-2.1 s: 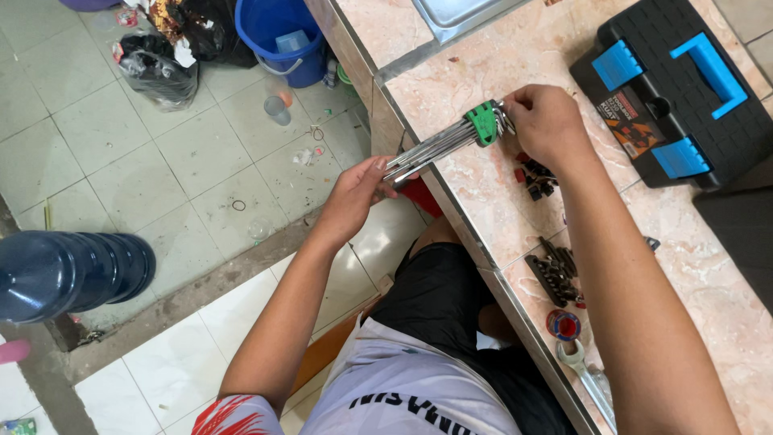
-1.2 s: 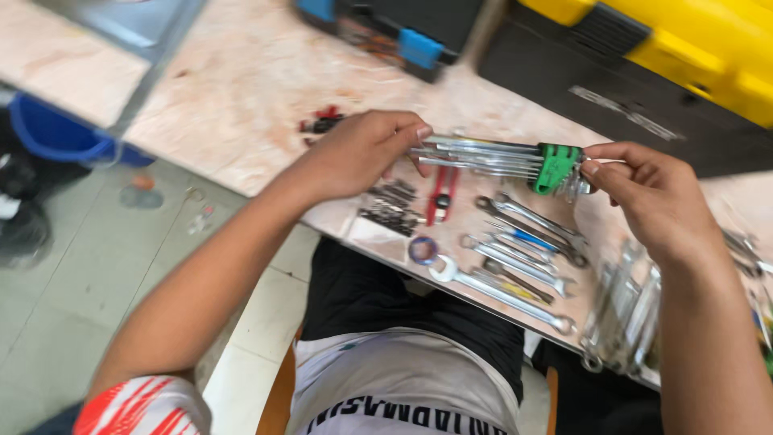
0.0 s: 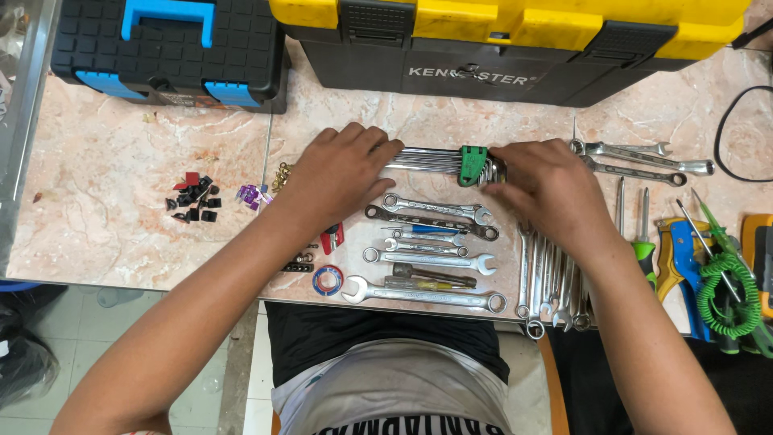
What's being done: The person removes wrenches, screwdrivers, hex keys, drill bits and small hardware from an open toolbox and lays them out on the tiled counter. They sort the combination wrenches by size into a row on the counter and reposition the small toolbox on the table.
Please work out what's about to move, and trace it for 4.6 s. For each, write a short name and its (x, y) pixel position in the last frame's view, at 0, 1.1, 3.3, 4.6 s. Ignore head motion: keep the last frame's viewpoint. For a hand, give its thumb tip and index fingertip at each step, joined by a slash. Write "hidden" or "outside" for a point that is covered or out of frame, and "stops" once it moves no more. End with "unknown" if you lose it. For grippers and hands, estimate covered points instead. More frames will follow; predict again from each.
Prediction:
left hand: (392, 182)/(396, 144) (390, 170)/(388, 158) outside (384, 198)/(387, 174)
right hand: (491, 188)/(499, 148) (480, 193)/(482, 155) (529, 223)/(518, 216) (491, 154)/(491, 158)

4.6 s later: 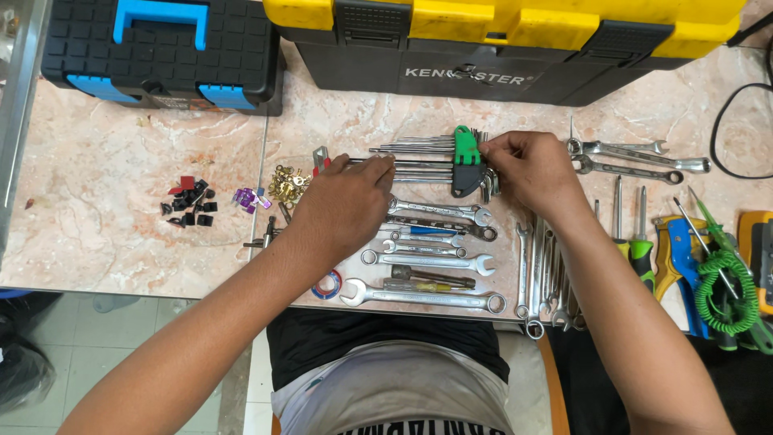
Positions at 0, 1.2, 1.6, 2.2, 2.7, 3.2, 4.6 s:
long silver hex key: hidden (511, 155) (542, 153) (476, 117) (447, 108) stops
right hand: (487, 149)/(487, 154) (574, 157)/(578, 147) (606, 153)/(613, 142) (530, 123)/(537, 112) (497, 128)/(507, 116) (496, 130)/(502, 119) (492, 129)/(497, 128)

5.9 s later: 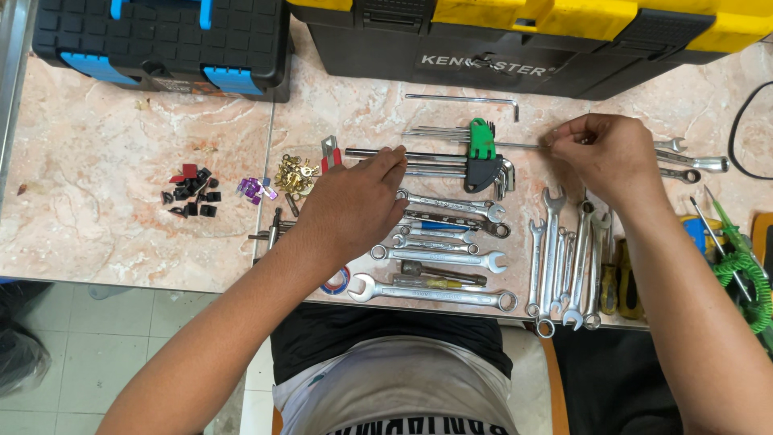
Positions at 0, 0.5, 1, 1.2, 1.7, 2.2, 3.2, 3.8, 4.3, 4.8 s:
hex key set in green and black holder: (447, 158) (447, 158) (446, 157) (452, 152) (452, 152) (452, 152) (452, 152) (458, 153) stops
long silver hex key: (502, 144) (536, 143) (555, 126) (512, 111) (481, 96) stops
thin silver hex key: hidden hidden hidden hidden hidden hidden hidden (469, 131) (515, 130) (549, 133)
left hand: (399, 207)/(395, 166) (404, 216)/(394, 164) (409, 211)/(392, 167) (420, 148)/(414, 125) (428, 97)/(429, 97) (416, 95)/(420, 96) (433, 96)/(423, 85) (423, 158)/(422, 125) (418, 152)/(409, 148) (418, 155)/(405, 149)
right hand: (555, 145)/(557, 140) (591, 145)/(595, 139) (620, 123)/(626, 119) (580, 111)/(582, 106) (536, 109)/(543, 98) (528, 119)/(530, 111) (514, 129)/(512, 124) (513, 129)/(506, 140) (559, 142)/(572, 137) (602, 138)/(612, 131)

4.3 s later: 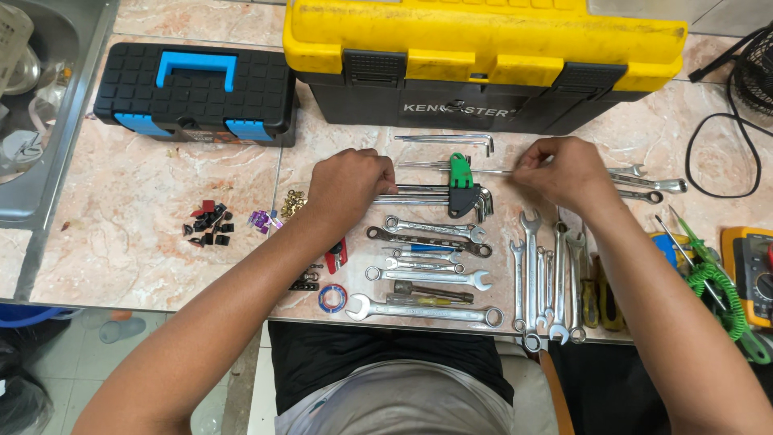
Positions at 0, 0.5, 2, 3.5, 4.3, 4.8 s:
thin silver hex key: (478, 170) (506, 170) (442, 143) (441, 155) stops
left hand: (394, 189)/(386, 186) (394, 192)/(384, 187) (394, 150)/(385, 146) (401, 189)/(398, 171) (388, 218)/(396, 187) (385, 209)/(394, 198)
right hand: (516, 178)/(528, 173) (550, 172)/(558, 166) (488, 163)/(490, 154) (497, 178)/(497, 169) (481, 175)/(479, 173) (476, 176)/(480, 182)

